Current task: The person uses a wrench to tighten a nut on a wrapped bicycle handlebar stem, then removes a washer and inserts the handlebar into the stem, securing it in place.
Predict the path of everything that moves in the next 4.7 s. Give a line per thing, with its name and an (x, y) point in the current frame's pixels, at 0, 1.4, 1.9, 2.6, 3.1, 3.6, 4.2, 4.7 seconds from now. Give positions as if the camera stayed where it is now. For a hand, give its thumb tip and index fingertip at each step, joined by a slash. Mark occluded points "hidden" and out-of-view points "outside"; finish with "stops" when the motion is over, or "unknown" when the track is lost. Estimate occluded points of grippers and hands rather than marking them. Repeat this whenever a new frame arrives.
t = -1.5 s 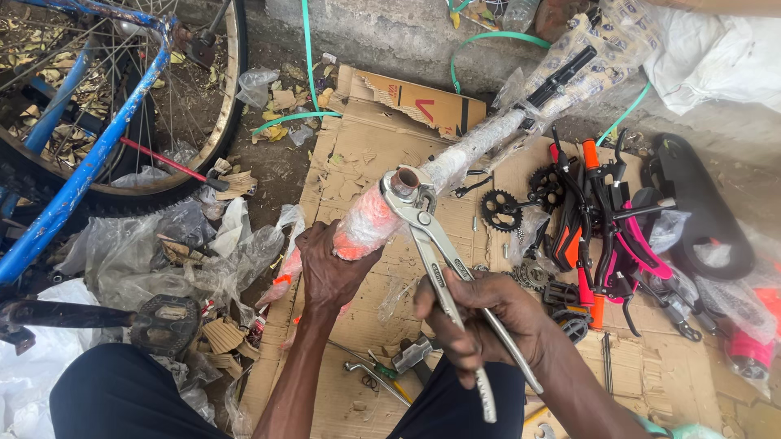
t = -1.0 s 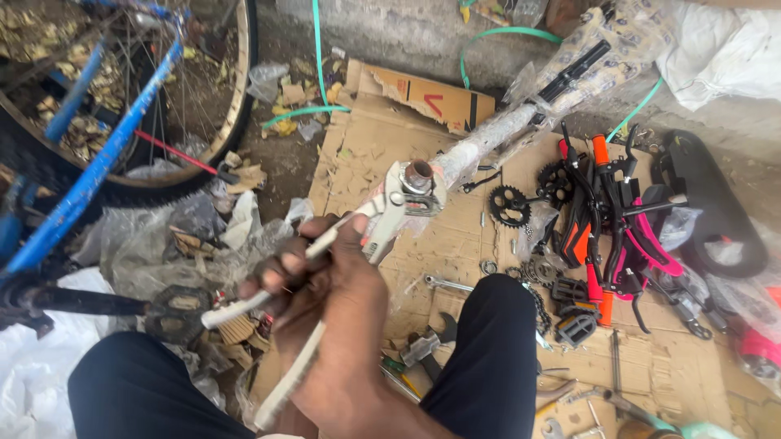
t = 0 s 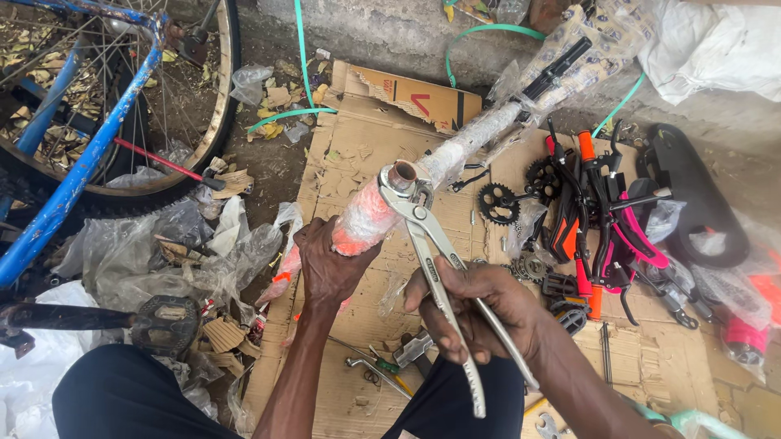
silver groove-joint pliers: (444, 268) (345, 250) (422, 268) (418, 268) (439, 271) (367, 265) (437, 271) (395, 276)
right hand: (446, 259)/(416, 308) (352, 235)/(309, 263) (411, 249)/(403, 295) (417, 245)/(401, 297) (435, 239)/(425, 300) (373, 233)/(337, 272) (429, 237)/(429, 294) (394, 245)/(364, 289)

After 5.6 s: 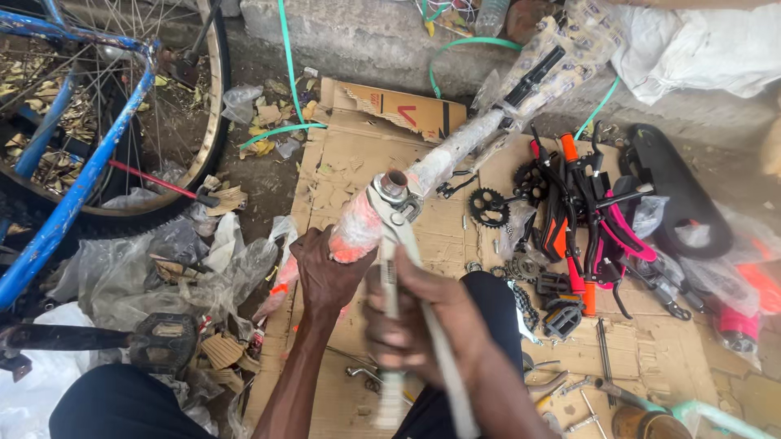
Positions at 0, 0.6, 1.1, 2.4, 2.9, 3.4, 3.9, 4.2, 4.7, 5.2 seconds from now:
silver groove-joint pliers: (405, 274) (447, 292) (432, 273) (399, 266) (407, 262) (471, 305) (435, 287) (430, 274) (425, 268) (371, 266)
right hand: (406, 245)/(385, 293) (445, 278)/(417, 339) (431, 245)/(422, 309) (394, 229)/(395, 300) (395, 231)/(399, 289) (453, 298)/(453, 287) (447, 297)/(403, 281) (442, 270)/(394, 265) (432, 254)/(394, 276) (370, 264)/(330, 287)

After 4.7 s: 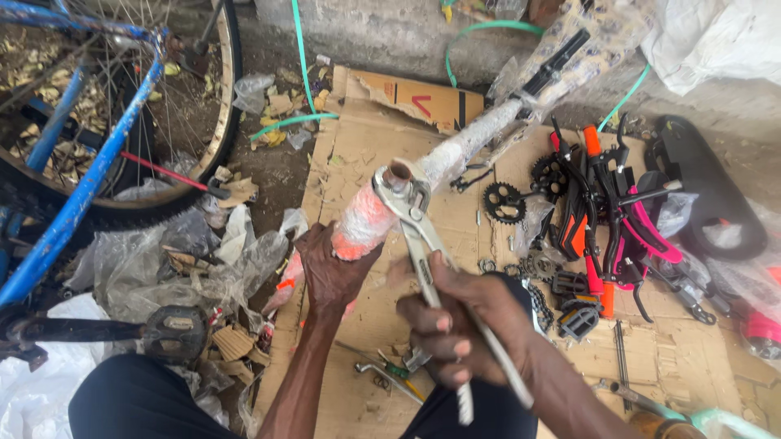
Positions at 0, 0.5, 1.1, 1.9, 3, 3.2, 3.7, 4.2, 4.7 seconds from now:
silver groove-joint pliers: (437, 271) (381, 267) (345, 257) (358, 266) (473, 238) (467, 239) (340, 253) (457, 254) (436, 260)
silver headset nut: (395, 182) (397, 186) (396, 183) (399, 182) (405, 170) (406, 169) (395, 178) stops
left hand: (381, 244)/(351, 237) (383, 243)/(354, 234) (369, 248)/(339, 230) (378, 241)/(350, 232) (393, 237)/(355, 222) (393, 240)/(366, 233) (383, 244)/(355, 225) (387, 240)/(362, 220) (391, 240)/(362, 227)
right hand: (444, 256)/(404, 278) (379, 264)/(339, 287) (351, 238)/(306, 261) (365, 229)/(319, 269) (469, 217)/(466, 279) (467, 220)/(476, 279) (319, 209)/(308, 246) (453, 223)/(459, 280) (425, 248)/(433, 294)

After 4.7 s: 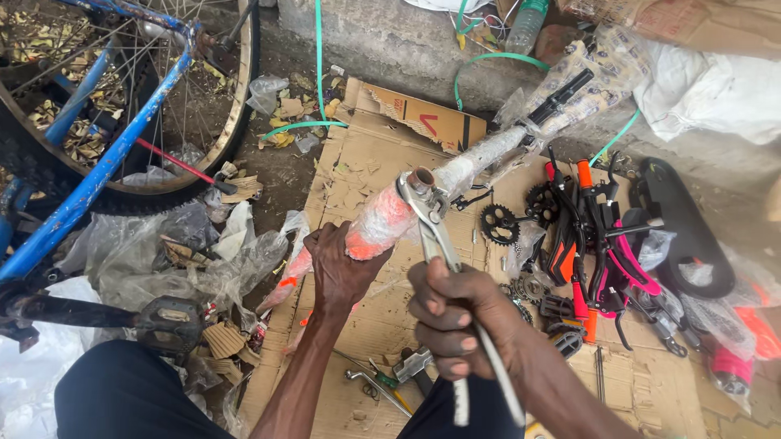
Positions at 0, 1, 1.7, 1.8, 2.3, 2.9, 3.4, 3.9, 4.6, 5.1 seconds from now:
silver groove-joint pliers: (447, 271) (428, 347) (468, 307) (475, 305) (466, 281) (459, 262) (455, 264) (348, 258) (442, 247) (382, 264)
silver headset nut: (417, 188) (401, 176) (426, 200) (427, 200) (402, 176) (406, 172) (411, 174) (401, 176) stops
left hand: (392, 249)/(365, 235) (387, 240)/(361, 222) (393, 251)/(358, 224) (392, 249)/(361, 225) (379, 235)/(339, 232) (386, 230)/(351, 216) (392, 229)/(356, 225) (369, 240)/(339, 232) (383, 234)/(347, 226) (377, 235)/(342, 226)
right hand: (437, 258)/(441, 304) (414, 351)/(400, 341) (470, 324)/(423, 299) (477, 314)/(428, 295) (471, 303)/(423, 286) (478, 270)/(426, 265) (480, 282)/(469, 314) (315, 219)/(306, 256) (462, 243)/(452, 296) (369, 250)/(356, 288)

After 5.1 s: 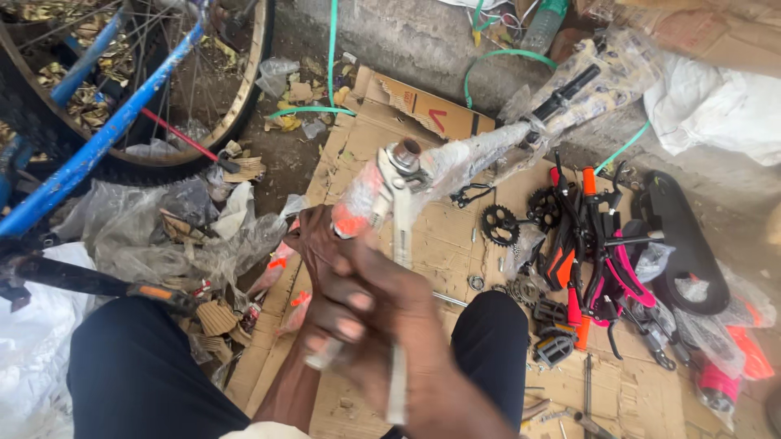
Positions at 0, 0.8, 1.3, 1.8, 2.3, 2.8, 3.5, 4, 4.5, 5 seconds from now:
silver groove-joint pliers: (384, 244) (396, 344) (387, 352) (376, 361) stops
plastic-wrapped bicycle frame: (486, 146) (487, 145) (489, 161) (524, 129) (520, 142) (502, 155) (494, 145) (503, 142) (515, 143) (520, 142)
wrapped orange bicycle fork: (304, 259) (306, 256) (320, 266) (345, 279) (360, 283) (342, 266) (331, 261) (354, 258) (340, 271) (360, 264)
silver headset nut: (404, 159) (409, 148) (465, 164) (503, 122) (489, 122) (455, 124) (429, 115) (440, 112) (457, 104) (468, 103)
left hand: (377, 226)/(343, 214) (383, 220)/(346, 207) (383, 249)/(316, 236) (397, 261)/(352, 226) (407, 264)/(358, 224) (381, 255)/(349, 233) (383, 227)/(328, 211) (372, 242)/(352, 211) (399, 241)/(348, 216) (407, 241)/(359, 212)
right hand: (369, 235)/(354, 273) (384, 341)/(382, 349) (420, 231)/(454, 147) (534, 129)/(507, 126) (526, 123)/(496, 138) (484, 139)/(457, 124) (441, 147)/(433, 124) (457, 137)/(450, 121) (472, 133)/(465, 119) (491, 133)/(474, 120)

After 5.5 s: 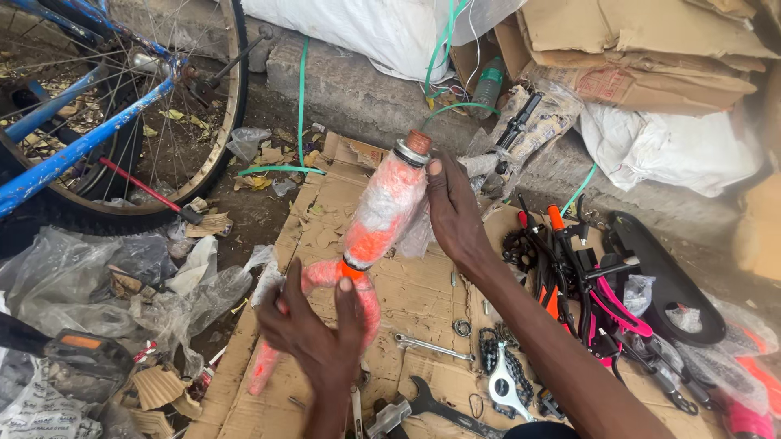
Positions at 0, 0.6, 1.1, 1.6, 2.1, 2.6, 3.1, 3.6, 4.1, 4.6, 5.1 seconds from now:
plastic-wrapped bicycle frame: (471, 166) (456, 168) (468, 172) (476, 187) (482, 191) (475, 172) (475, 183) (465, 180) (457, 180) (460, 181) (455, 175)
wrapped orange bicycle fork: (317, 311) (296, 316) (305, 314) (315, 322) (314, 320) (304, 308) (290, 308) (285, 309) (289, 302) (287, 305) (279, 298)
silver headset nut: (412, 151) (386, 148) (411, 159) (440, 185) (451, 184) (441, 152) (408, 182) (403, 175) (404, 170) (408, 170) (389, 159)
left hand: (349, 284)/(300, 266) (341, 278)/(317, 297) (364, 291)/(346, 285) (373, 306)/(362, 308) (380, 303)/(360, 288) (374, 272)/(350, 270) (348, 276)/(324, 273) (350, 272)/(323, 265) (357, 271)/(337, 266) (350, 267)/(326, 251) (348, 256)/(329, 239)
right hand: (435, 164)/(429, 153) (412, 165)/(409, 152) (426, 173)/(428, 155) (465, 186)/(440, 158) (453, 199)/(438, 170) (473, 145)/(441, 129) (429, 178)/(405, 156) (418, 174)/(397, 154) (423, 165)/(398, 152) (426, 166)/(403, 152) (405, 176)/(392, 145)

